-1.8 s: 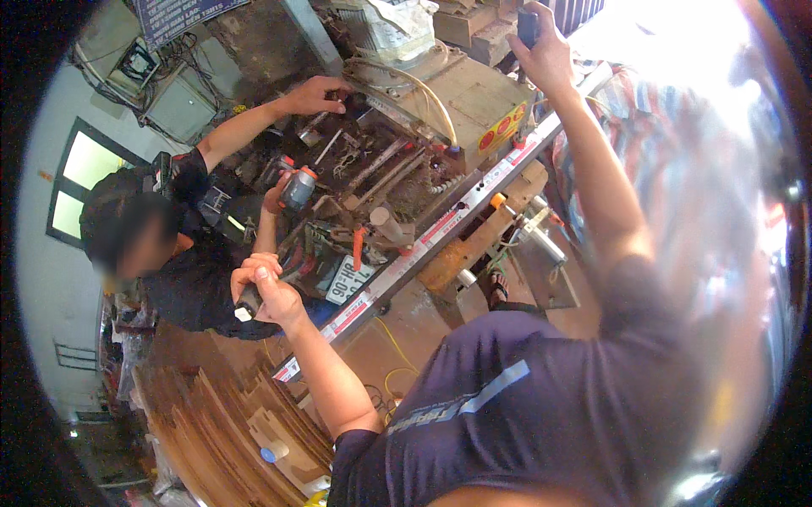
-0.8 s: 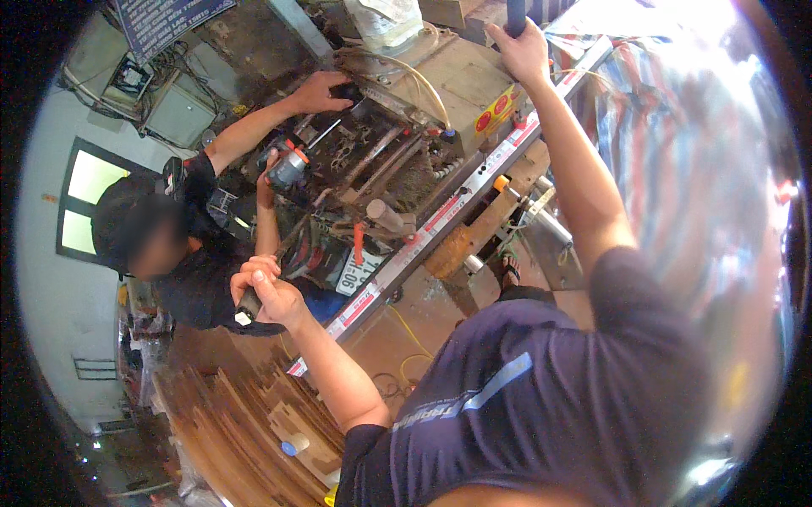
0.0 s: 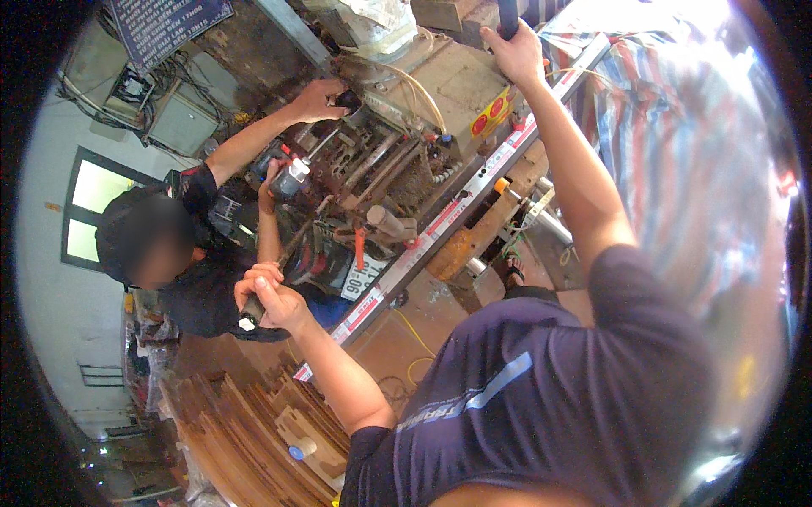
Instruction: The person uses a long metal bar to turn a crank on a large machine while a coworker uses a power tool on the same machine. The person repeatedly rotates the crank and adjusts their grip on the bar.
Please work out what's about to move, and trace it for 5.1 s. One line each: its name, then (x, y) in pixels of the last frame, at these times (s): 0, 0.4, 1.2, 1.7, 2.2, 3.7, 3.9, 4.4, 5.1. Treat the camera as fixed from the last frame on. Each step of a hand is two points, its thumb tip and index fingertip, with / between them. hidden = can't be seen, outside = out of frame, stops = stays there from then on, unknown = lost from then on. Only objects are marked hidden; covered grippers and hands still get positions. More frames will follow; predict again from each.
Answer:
beige sliding machine head with motor and black handle: (438, 82) (435, 84) (404, 108) (390, 119) stops
left hand: (259, 276)/(262, 285) (257, 276)/(263, 285) (258, 276)/(264, 286) (262, 273)/(265, 285) (261, 274)/(264, 285) (259, 277)/(265, 286) (258, 277)/(264, 286) (259, 276)/(265, 286) (240, 335)/(265, 287)
right hand: (482, 30)/(499, 30) (480, 31)/(497, 32) (455, 54)/(474, 51) (443, 64)/(463, 63) (440, 66)/(460, 62) (442, 66)/(462, 59) (442, 66)/(464, 64) (441, 66)/(462, 60) (437, 68)/(457, 61)

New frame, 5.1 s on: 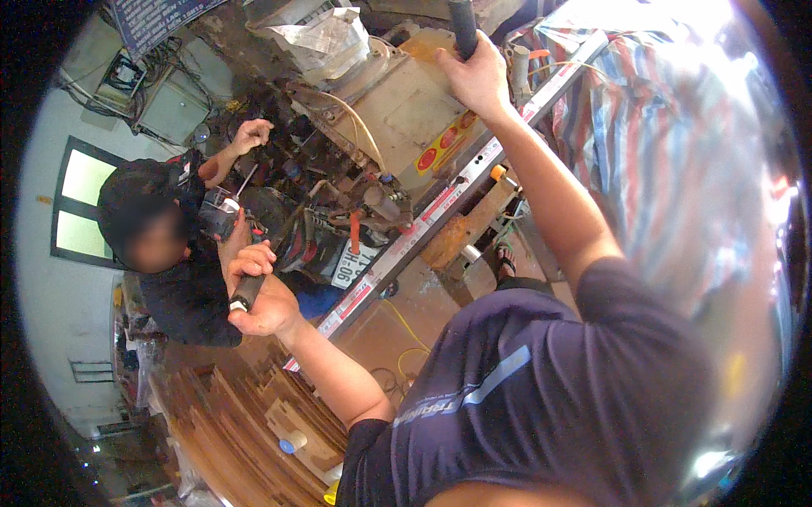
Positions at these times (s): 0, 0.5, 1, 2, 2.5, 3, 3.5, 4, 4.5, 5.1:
long metal lever bar with black grip: (277, 237) (277, 237) (276, 240) (275, 242) (276, 243) (270, 248) (284, 279) (286, 272) (277, 263) (307, 285)
beige sliding machine head with motor and black handle: (384, 101) (383, 101) (383, 102) (385, 103) (385, 102) (392, 99) (404, 98) (414, 92) (430, 90) (430, 95)
left hand: (231, 322)/(257, 270) (230, 313)/(258, 273) (231, 310)/(257, 272) (229, 312)/(257, 273) (234, 312)/(257, 272) (261, 252)/(262, 268) (295, 275)/(293, 288) (309, 292)/(303, 303) (298, 283)/(295, 294) (349, 325)/(340, 330)
right hand: (440, 52)/(460, 46) (439, 52)/(458, 45) (439, 50)/(460, 45) (448, 30)/outside (443, 33)/(470, 8) (441, 39)/(459, 42) (452, 36)/(464, 37) (454, 38)/(471, 39) (464, 33)/(479, 33) (469, 35)/(483, 39)

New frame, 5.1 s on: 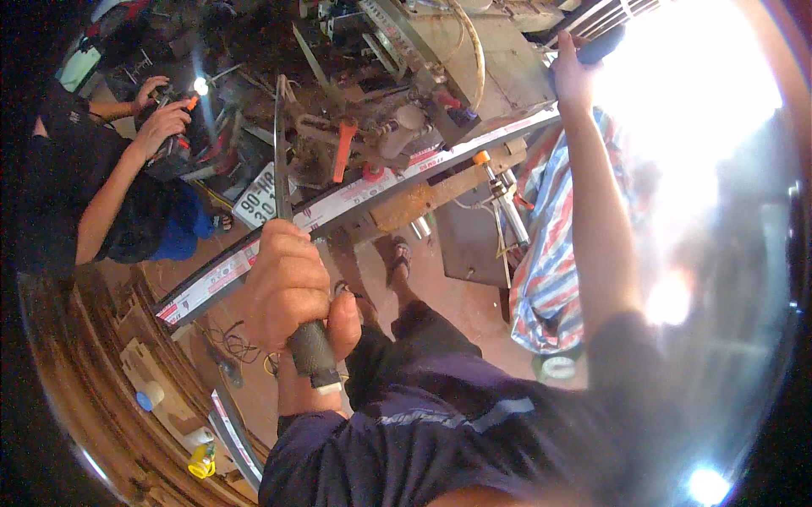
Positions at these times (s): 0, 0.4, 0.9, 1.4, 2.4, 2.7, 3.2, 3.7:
long metal lever bar with black grip: (284, 209) (290, 217) (295, 220) (303, 224) (308, 228) (306, 219) (308, 213) (309, 213)
beige sliding machine head with motor and black handle: (476, 53) (478, 51) (477, 51) (480, 52) (476, 54) (463, 58) (458, 54) (449, 55)
left hand: (352, 299)/(329, 305) (372, 314)/(344, 325) (374, 319)/(349, 331) (385, 344)/(359, 349) (389, 409)/(367, 353) (406, 361)/(366, 341) (396, 315)/(364, 334) (384, 310)/(361, 335)
right hand: (561, 36)/(564, 46) (557, 37)/(563, 45) (561, 38)/(563, 47) (557, 39)/(563, 46) (554, 42)/(560, 51) (551, 42)/(551, 50) (548, 42)/(548, 51) (544, 39)/(547, 49)

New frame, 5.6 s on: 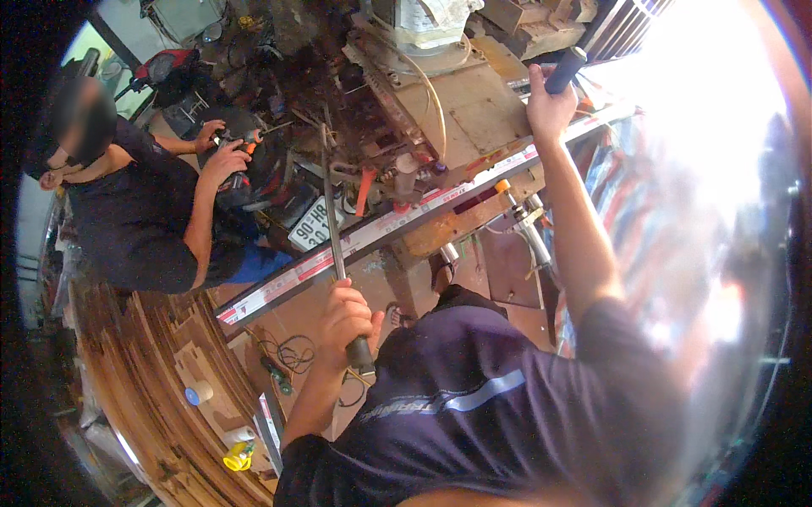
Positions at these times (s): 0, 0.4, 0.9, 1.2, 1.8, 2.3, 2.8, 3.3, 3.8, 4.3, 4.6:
long metal lever bar with black grip: (334, 234) (333, 234) (335, 240) (333, 233) (333, 231) (333, 232) (334, 236) (334, 243) (337, 243) (337, 255) (327, 237)
beige sliding machine head with motor and black handle: (454, 99) (452, 94) (446, 97) (451, 98) (449, 97) (452, 96) (452, 93) (451, 96) (447, 88) stops
left hand: (381, 311)/(369, 328) (371, 308)/(360, 327) (372, 306)/(362, 325) (380, 310)/(368, 326) (371, 310)/(360, 327) (376, 312)/(366, 328) (373, 308)/(361, 326) (395, 343)/(364, 328) (377, 370)/(364, 326) (376, 370)/(356, 317) (384, 316)/(343, 303)

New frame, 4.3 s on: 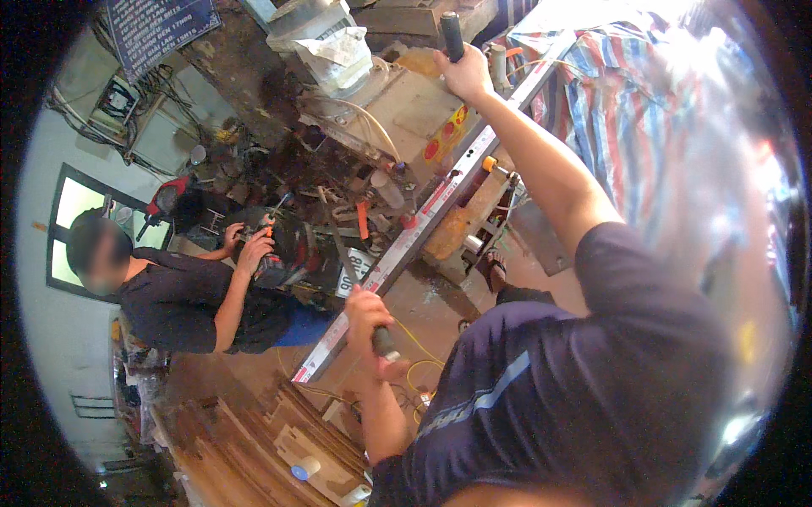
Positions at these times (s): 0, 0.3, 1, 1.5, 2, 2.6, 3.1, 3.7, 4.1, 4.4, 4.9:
long metal lever bar with black grip: (350, 273) (336, 260) (347, 264) (364, 269) (376, 271) (381, 272) (379, 263) (391, 268) stops
beige sliding machine head with motor and black handle: (387, 114) (390, 110) (424, 94) (441, 88) (441, 79) (444, 78) (433, 76) (437, 67) stops
left hand: (417, 359)/(389, 322) (406, 308)/(371, 311) (416, 316)/(400, 332) (436, 333)/(424, 347) (452, 344)/(442, 356) (458, 346)/(448, 358) (454, 341)/(447, 353) (463, 348)/(456, 362) (462, 345)/(457, 358) (473, 351)/(469, 355) (475, 354)/(465, 357)
right hand: (435, 53)/(445, 56) (435, 51)/(446, 52) (450, 42)/(461, 43) (460, 41)/(470, 42) (461, 37)/(473, 38) (469, 37)/(479, 38) (470, 38)/(481, 34) (467, 40)/(473, 34) stops

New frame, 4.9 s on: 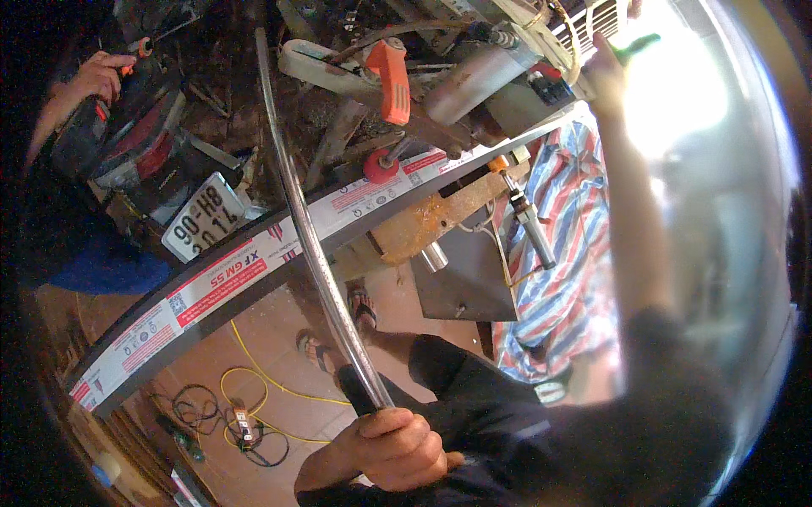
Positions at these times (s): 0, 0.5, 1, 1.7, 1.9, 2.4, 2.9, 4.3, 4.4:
long metal lever bar with black grip: (308, 241) (304, 239) (304, 243) (326, 262) (298, 251) (284, 248) (281, 256) (192, 308) (189, 318)
beige sliding machine head with motor and black handle: (533, 25) (524, 31) (518, 30) (480, 40) (477, 38) (476, 45) (474, 38) (445, 3) outside
left hand: (451, 450)/(429, 453) (448, 477)/(426, 451) (441, 471)/(420, 448) (470, 469)/(422, 434) (392, 375)/(324, 350) (365, 374)/(353, 367) (364, 383)/(350, 374) (212, 284)/(208, 284) (211, 280)/(210, 282)
right hand: (592, 35)/(593, 38) (591, 30)/(591, 43) (588, 31)/(587, 40) (570, 39)/(563, 48) (568, 38)/(563, 49) (569, 40)/(562, 51) (568, 41)/(563, 53) outside outside

